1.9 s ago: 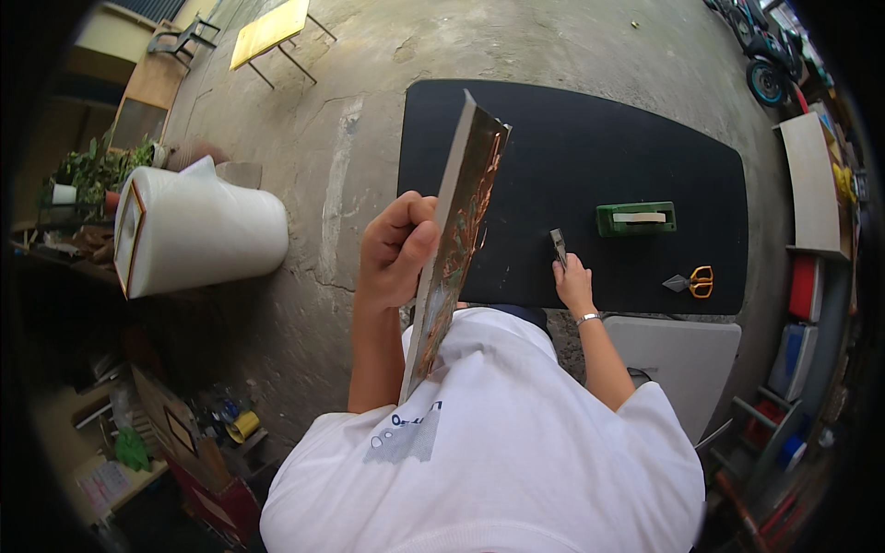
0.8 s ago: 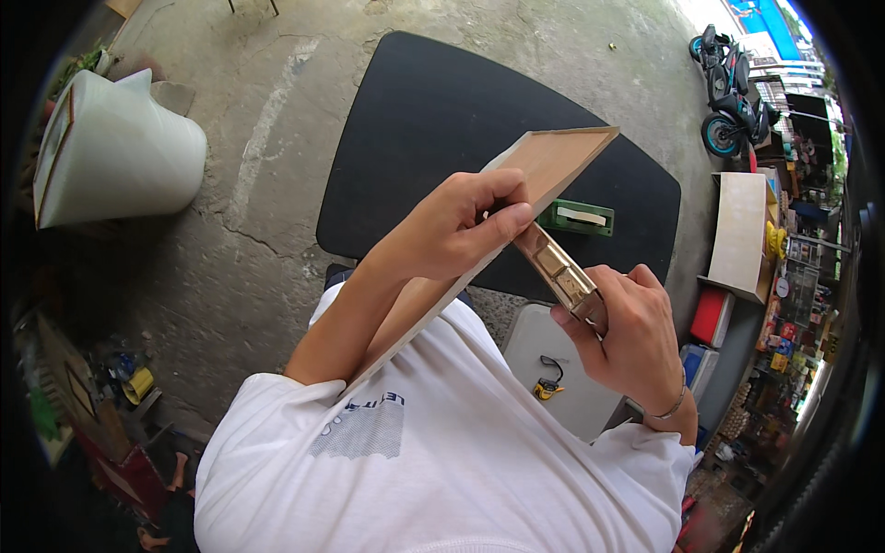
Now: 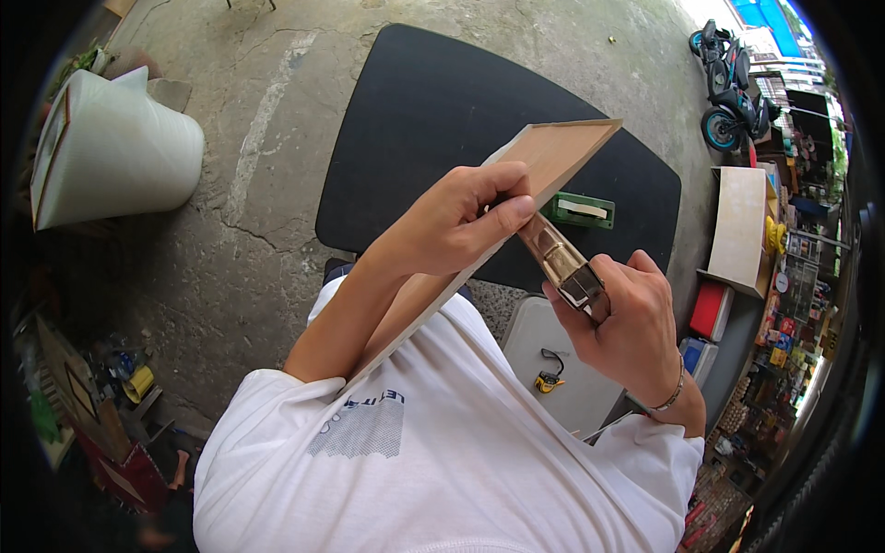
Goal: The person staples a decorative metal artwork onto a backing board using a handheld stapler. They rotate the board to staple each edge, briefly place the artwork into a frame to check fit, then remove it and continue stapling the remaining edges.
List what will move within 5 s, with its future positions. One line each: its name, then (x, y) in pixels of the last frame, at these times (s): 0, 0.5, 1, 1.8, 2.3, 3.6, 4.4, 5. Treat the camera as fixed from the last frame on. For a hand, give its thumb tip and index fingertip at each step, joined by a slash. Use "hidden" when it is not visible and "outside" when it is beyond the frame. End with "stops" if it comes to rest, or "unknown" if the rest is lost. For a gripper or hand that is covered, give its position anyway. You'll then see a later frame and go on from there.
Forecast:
copper wing artwork on backing board: (463, 252) (464, 253) (467, 250) (481, 209) (455, 250) (337, 189) (359, 171) (387, 176)
metal staple gun: (564, 267) (566, 267) (570, 263) (502, 239) stops
left hand: (528, 208)/(512, 222) (533, 209)/(517, 222) (531, 203)/(513, 216) (484, 191)/(460, 213) (476, 197)/(483, 202) (164, 98)/(157, 132) (321, 133)/(296, 135) (355, 156)/(340, 163)
right hand: (556, 292)/(589, 300) (557, 289)/(594, 300) (562, 290)/(591, 291) (505, 200)/(530, 185) (500, 196)/(514, 191) (451, 44)/(446, 53) (448, 67)/(450, 64) (479, 94)/(482, 94)

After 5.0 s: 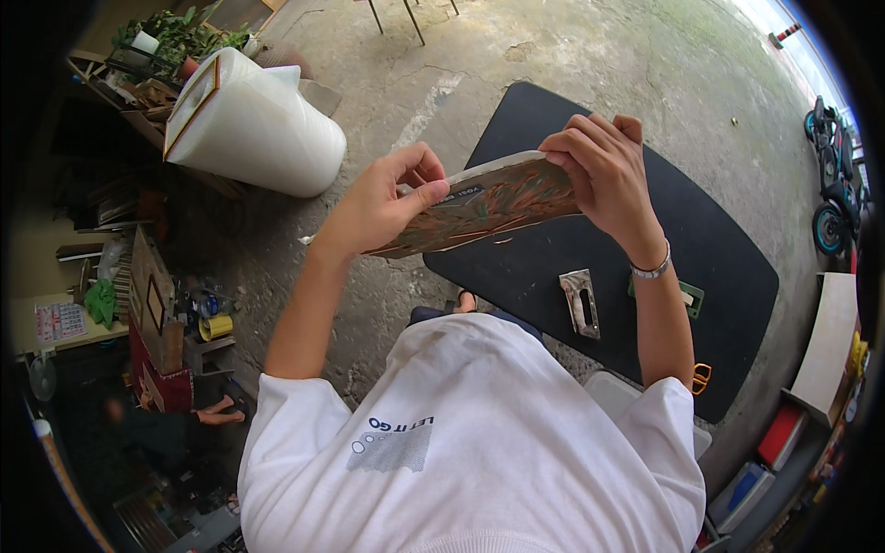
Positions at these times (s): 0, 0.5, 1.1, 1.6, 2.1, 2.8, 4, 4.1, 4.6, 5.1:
copper wing artwork on backing board: (470, 207) (486, 255) (500, 252) (521, 213) (517, 190) (490, 238) stops
dark red picture frame: hidden hidden hidden hidden hidden hidden outside outside outside (627, 475)
left hand: (449, 186)/(438, 189) (449, 237)/(425, 246) (449, 224)/(442, 227) (457, 169)/(466, 161) (442, 201)/(452, 190) (437, 274)/(442, 263) (408, 283)/(399, 277) (420, 289)/(412, 282) (444, 334)/(438, 327) (489, 318)/(502, 323)
right hand: (554, 152)/(555, 153) (541, 163)/(541, 168) (544, 146)/(548, 148) (533, 103)/(530, 83) (572, 314)/(564, 293) (515, 308)/(524, 305) (436, 537)/(419, 531) (433, 534)/(418, 529) outside outside

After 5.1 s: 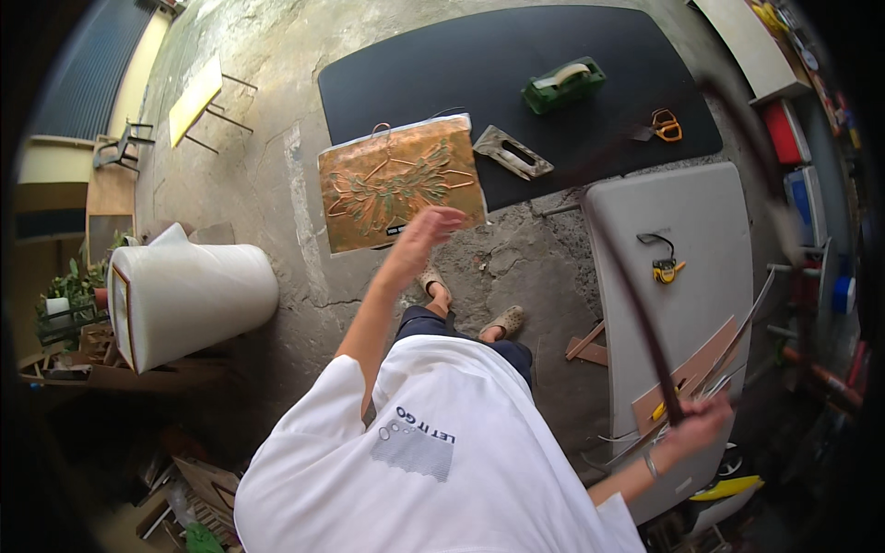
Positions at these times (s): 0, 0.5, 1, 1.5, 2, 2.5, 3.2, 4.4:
dark red picture frame: (698, 235) (376, 182) (384, 178) (394, 189) (393, 190) (387, 188) (389, 191) (387, 184)
left hand: (439, 218)/(459, 219) (314, 250)/(324, 255) (320, 245)/(331, 252) (325, 241)/(331, 246) (327, 241)/(333, 256) (324, 236)/(334, 241) (332, 242)/(340, 248) (344, 232)/(349, 232)
right hand: (726, 412)/(706, 407) (490, 190)/(492, 195) (495, 181)/(503, 181) (505, 230)/(509, 228) (511, 224)/(508, 225) (514, 211)/(506, 212) (515, 210)/(508, 213) (508, 218)/(507, 221)

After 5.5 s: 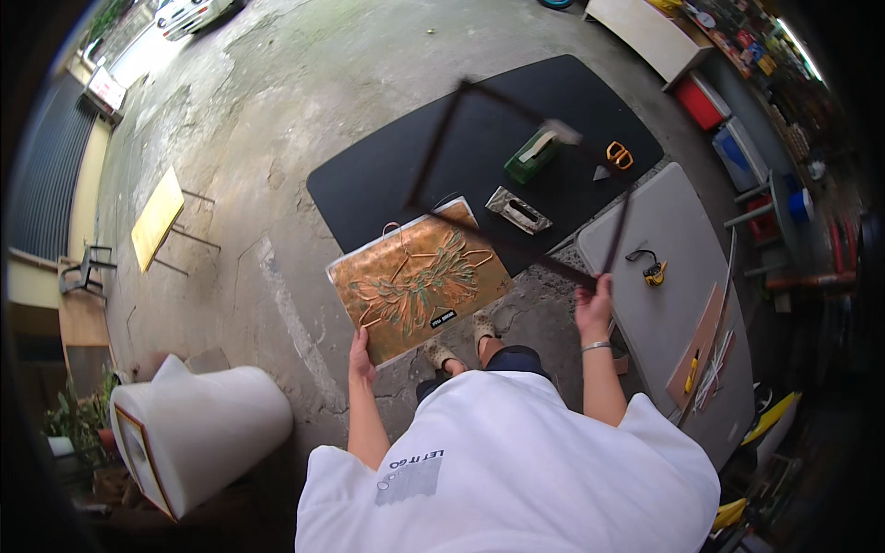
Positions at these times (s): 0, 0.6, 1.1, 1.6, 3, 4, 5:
copper wing artwork on backing board: (418, 283) (419, 262) (454, 193) (397, 174) (451, 253) (476, 258) (570, 257)
dark red picture frame: (526, 182) (662, 246) (657, 246) (654, 225) stops
left hand: (362, 327)/(370, 318) (339, 337)/(345, 329) (334, 324)/(332, 305) (370, 310)/(374, 280) (402, 270)/(390, 272) (455, 228)/(441, 222) (480, 227)/(470, 240)
right hand: (610, 275)/(599, 274) (667, 314)/(654, 308) (659, 315)/(649, 323) (554, 213)/(530, 197) (494, 191)/(487, 178) (472, 196)/(472, 196) (510, 192)/(512, 182)

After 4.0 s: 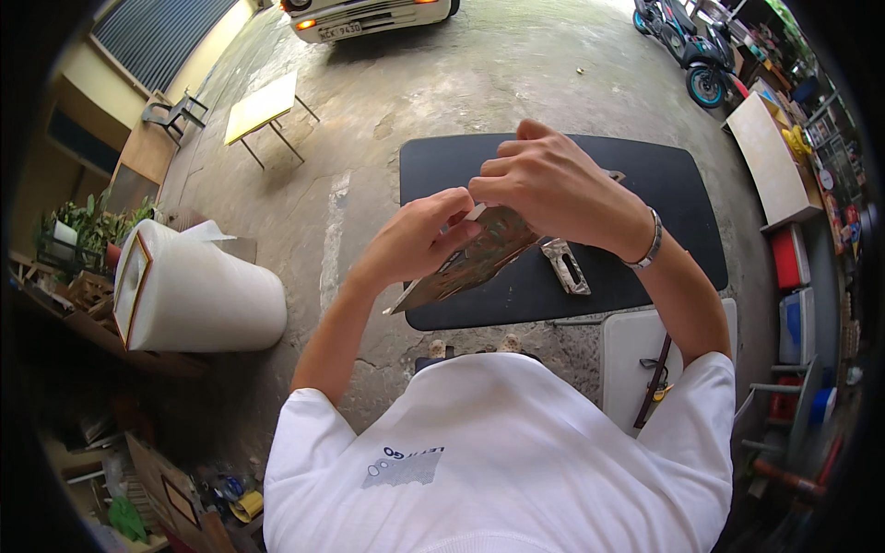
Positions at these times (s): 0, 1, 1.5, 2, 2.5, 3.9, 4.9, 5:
copper wing artwork on backing board: (477, 256) (526, 288) (551, 289) (480, 237) (465, 211) (484, 227) stops
metal staple gun: (564, 267) (564, 267) (564, 267) (564, 267) (561, 258) (560, 191) (549, 191) (552, 192)
left hand: (478, 226)/(470, 217) (492, 231)/(479, 238) (507, 238)/(491, 253) (441, 220)/(430, 239) (458, 195)/(450, 214) (504, 179)/(501, 194) stops
right hand: (501, 204)/(498, 203) (526, 210)/(532, 203) (535, 215)/(543, 209) (542, 121)/(541, 102) (558, 283)/(567, 267) (582, 221)/(592, 197) (573, 219)/(587, 195) (574, 220)/(589, 196)

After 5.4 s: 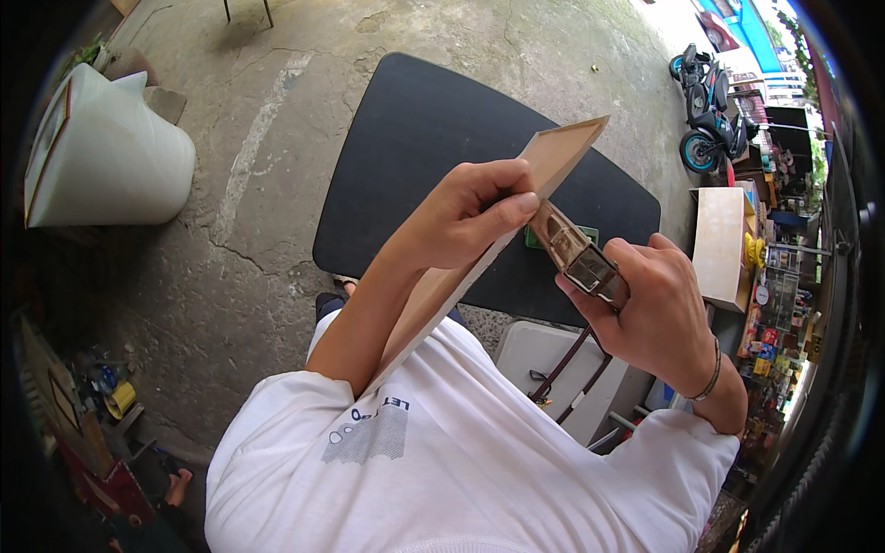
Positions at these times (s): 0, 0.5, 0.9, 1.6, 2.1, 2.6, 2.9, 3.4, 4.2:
copper wing artwork on backing board: (470, 257) (472, 257) (470, 253) (456, 219) (405, 203) (433, 216) (438, 191) (448, 203) (469, 260)
metal staple gun: (577, 253) (580, 252) (579, 247) (556, 223) (480, 255) (517, 280) stops
left hand: (528, 202)/(517, 219) (530, 200)/(518, 219) (530, 195)/(516, 214) (472, 166)/(461, 190) (326, 133)/(324, 151) (346, 145)/(345, 166) (413, 162)/(406, 149) (451, 152)/(427, 144) (481, 213)/(415, 210)
right hand: (581, 295)/(618, 289) (580, 290)/(616, 288) (582, 283)/(616, 283) (542, 238)/(555, 251) (473, 257)/(491, 249) (450, 97)/(456, 34) (483, 116)/(510, 86) (505, 127)/(530, 94) (505, 174)/(520, 125)

